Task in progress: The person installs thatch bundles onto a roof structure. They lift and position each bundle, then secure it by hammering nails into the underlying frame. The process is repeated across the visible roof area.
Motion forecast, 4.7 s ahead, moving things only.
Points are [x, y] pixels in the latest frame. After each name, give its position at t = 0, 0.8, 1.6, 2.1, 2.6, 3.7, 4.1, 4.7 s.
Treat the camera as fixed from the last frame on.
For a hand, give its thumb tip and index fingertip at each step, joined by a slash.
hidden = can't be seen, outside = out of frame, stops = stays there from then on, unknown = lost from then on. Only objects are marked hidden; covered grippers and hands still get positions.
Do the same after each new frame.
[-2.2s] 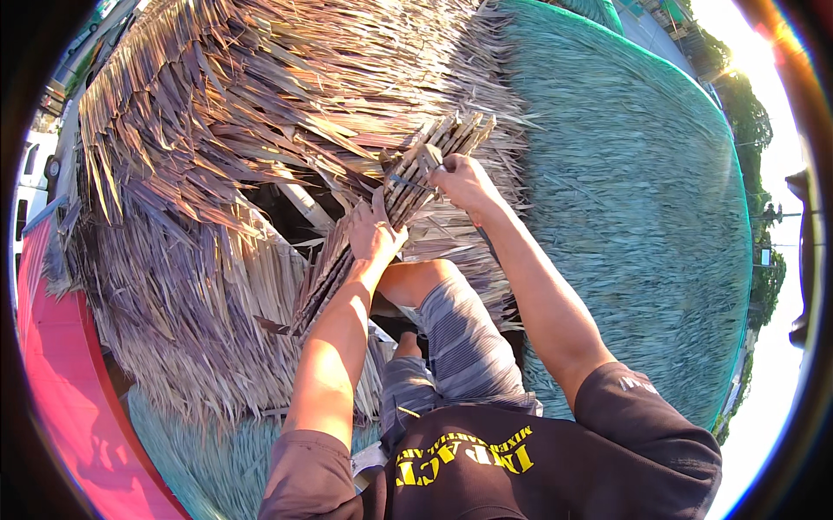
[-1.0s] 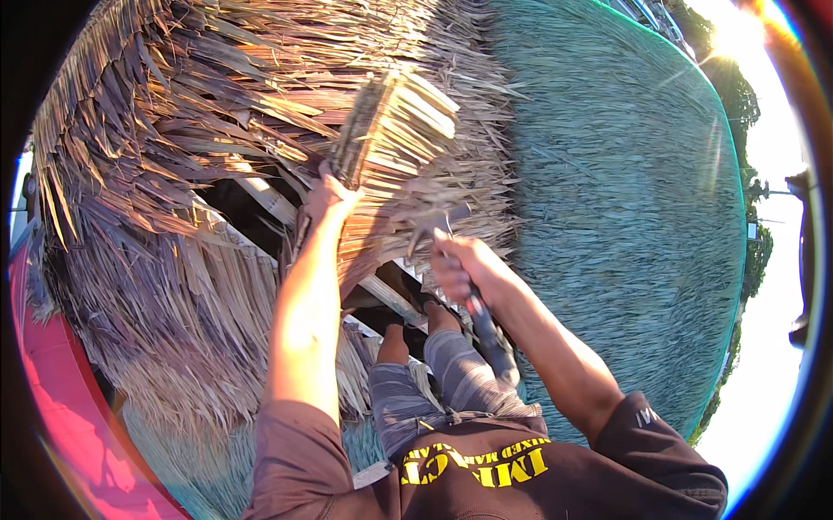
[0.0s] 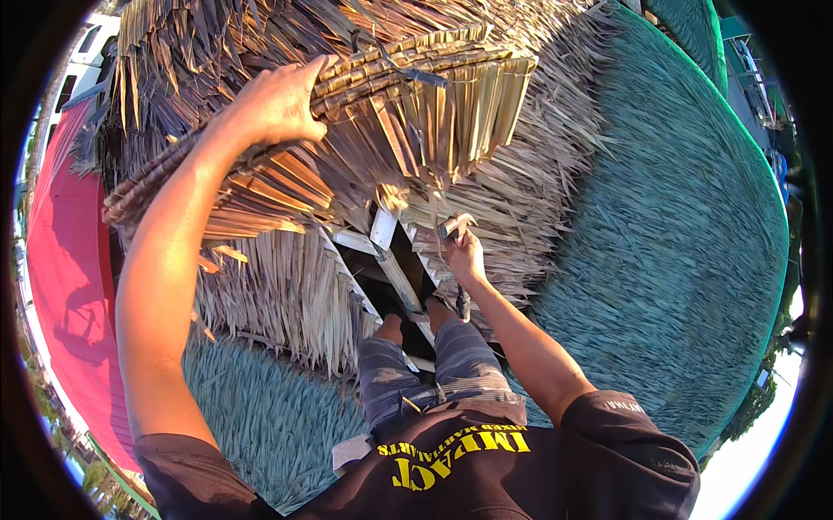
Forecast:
claw hammer: [459, 266] [474, 270] [492, 286] [476, 221] [438, 146] [500, 287] [446, 354] [415, 329]
bundle of thatch panels: [338, 136] [349, 118] [365, 135] [357, 115] [324, 91] [389, 150] [393, 161] [393, 161]
left hand: [313, 126]/[326, 54] [360, 165]/[361, 135] [385, 196]/[394, 177] [356, 147]/[373, 123] [355, 157]/[359, 145] [393, 175]/[397, 151] [439, 258]/[440, 251] [423, 304]/[421, 301]
right hand: [444, 238]/[446, 237] [462, 263]/[467, 264] [483, 281]/[487, 286] [475, 219]/[476, 222] [435, 146]/[437, 145] [498, 283]/[495, 286] [459, 338]/[454, 340] [431, 321]/[424, 319]

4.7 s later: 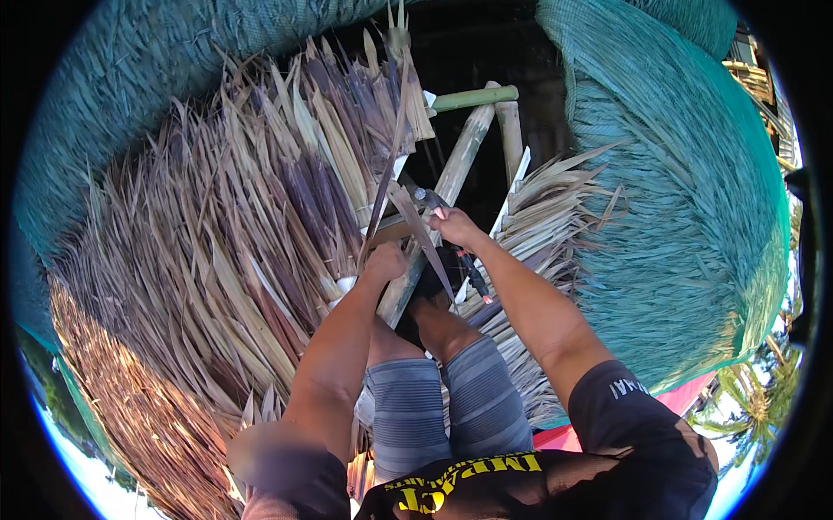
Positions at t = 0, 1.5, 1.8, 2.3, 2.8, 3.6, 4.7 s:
claw hammer: [450, 237] [409, 214] [340, 347] [323, 391] [249, 379] [225, 418] [241, 441]
bundle of thatch panels: [275, 480] [275, 480] [275, 480] [275, 480] [275, 480] [291, 472] [263, 461]
left hand: [403, 253]/[402, 246] [304, 194]/[303, 177] [257, 279]/[256, 258] [246, 307]/[246, 287] [226, 337]/[226, 322] [246, 485]/[248, 501] [245, 440]/[228, 443]
right hand: [424, 218]/[430, 222] [390, 245]/[384, 204] [343, 366]/[344, 339] [327, 407]/[330, 379] [261, 395]/[264, 372] [239, 427]/[236, 417] [251, 452]/[248, 440]

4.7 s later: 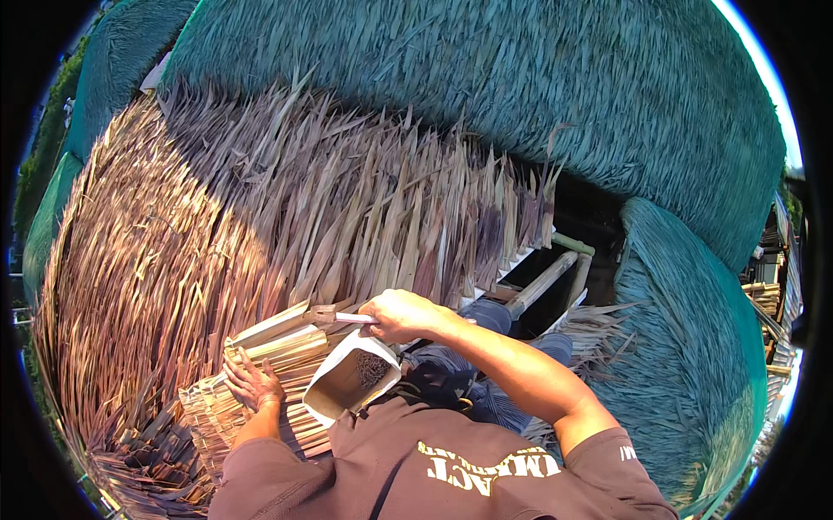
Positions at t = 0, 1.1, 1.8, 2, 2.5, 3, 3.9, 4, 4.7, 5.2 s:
claw hammer: [364, 318] [329, 347] [369, 329] [383, 342] [373, 353] [355, 366] [446, 286] [457, 284] [567, 386] [604, 361]
bundle of thatch panels: [254, 396] [239, 435] [239, 435] [239, 435] [239, 435] [239, 435] [239, 435] [239, 435] hidden hidden
palm thatch panel: hidden [284, 383] [285, 412] [285, 412] [285, 412] [289, 415] [270, 354] [279, 340] [461, 352] [591, 290]
left hand: [263, 361]/[238, 349] [263, 364]/[246, 355] [367, 391]/[369, 378] [373, 394]/[374, 383] [364, 376]/[363, 368] [268, 384]/[263, 379] [316, 237]/[332, 217] [348, 237]/[362, 221] [511, 419]/[519, 419] [542, 239]/[539, 233]
right hand: [367, 334]/[368, 325] [334, 359]/[342, 345] [350, 336]/[360, 336] [357, 331]/[360, 337] [365, 321]/[366, 347] [337, 343]/[338, 356] [443, 297]/[420, 293] [452, 292]/[431, 284] [574, 365]/[566, 371] [615, 342]/[612, 350]

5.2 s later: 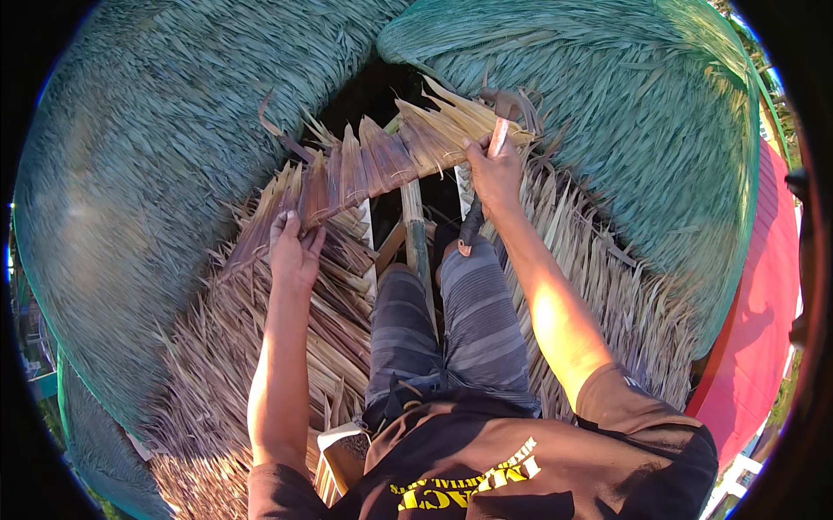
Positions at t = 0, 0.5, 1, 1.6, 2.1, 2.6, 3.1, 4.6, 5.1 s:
claw hammer: [489, 166] [463, 136] [455, 142] [440, 145] [445, 140] [438, 138] [439, 142] [425, 128] [418, 140]
palm thatch panel: [371, 166] [383, 116] [395, 116] [401, 115] [403, 118] [403, 117] [407, 110] [399, 102] [395, 116]
left hand: [294, 213]/[291, 212] [362, 133]/[357, 133] [378, 127]/[375, 128] [406, 143]/[406, 140] [427, 130]/[428, 125] [426, 130]/[427, 126] [426, 132]/[427, 127] [412, 135]/[409, 132] [375, 135]/[373, 132]
right hand: [467, 143]/[478, 150] [451, 121]/[454, 129] [448, 134]/[450, 145] [435, 142]/[441, 148] [441, 136]/[446, 143] [434, 142]/[439, 146] [434, 144]/[439, 148] [428, 119]/[421, 124] [413, 133]/[413, 143]

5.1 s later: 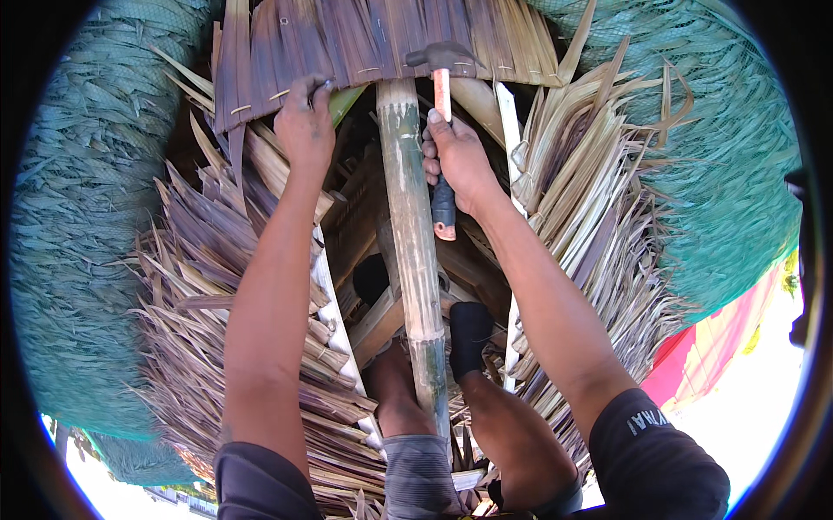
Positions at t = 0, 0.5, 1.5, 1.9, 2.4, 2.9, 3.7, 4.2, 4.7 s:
claw hammer: [442, 134] [378, 106] [410, 166] [303, 468] outside outside outside outside outside
palm thatch panel: [377, 42] [384, 43] [380, 21] stops
left hand: [324, 91]/[320, 82] [335, 85]/[330, 77] [305, 167]/[300, 139] [280, 418]/[275, 403] outside outside outside outside outside
right hand: [429, 111]/[427, 138] [378, 122]/[399, 122] [374, 131]/[383, 162] [274, 472]/[298, 466] outside outside outside outside outside

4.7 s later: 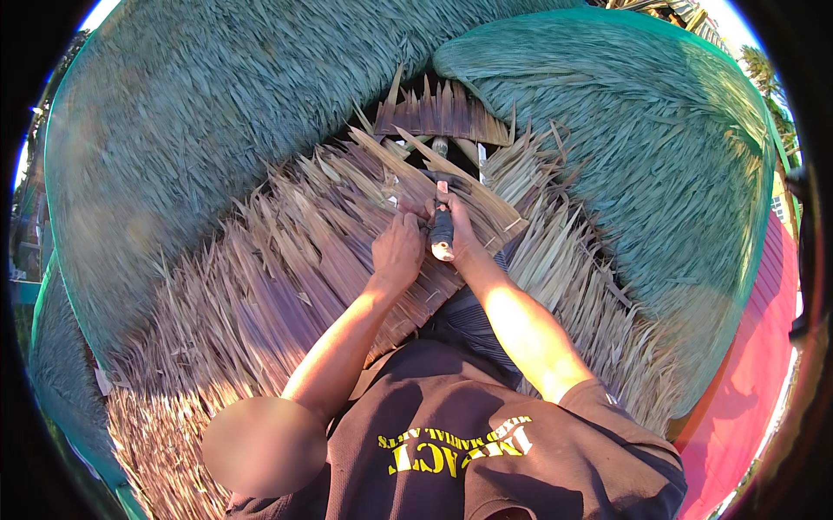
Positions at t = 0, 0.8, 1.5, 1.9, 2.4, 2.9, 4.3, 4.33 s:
claw hammer: [441, 216] [453, 199] [532, 180] [525, 99] [493, 157] stops
palm thatch panel: [384, 266] [373, 262] [405, 206] [448, 82] [438, 130] stops
left hand: [421, 237]/[412, 226] [418, 307]/[428, 295] [434, 252]/[433, 246] [398, 103]/[393, 104] [422, 143]/[418, 143] [472, 150]/[471, 149] stops
right hand: [440, 187]/[440, 213] [450, 175]/[432, 179] [512, 162]/[519, 166] [505, 93]/[511, 95] [484, 152]/[493, 151] [484, 151]/[493, 148] [487, 151]/[491, 156] [487, 153]/[490, 158]

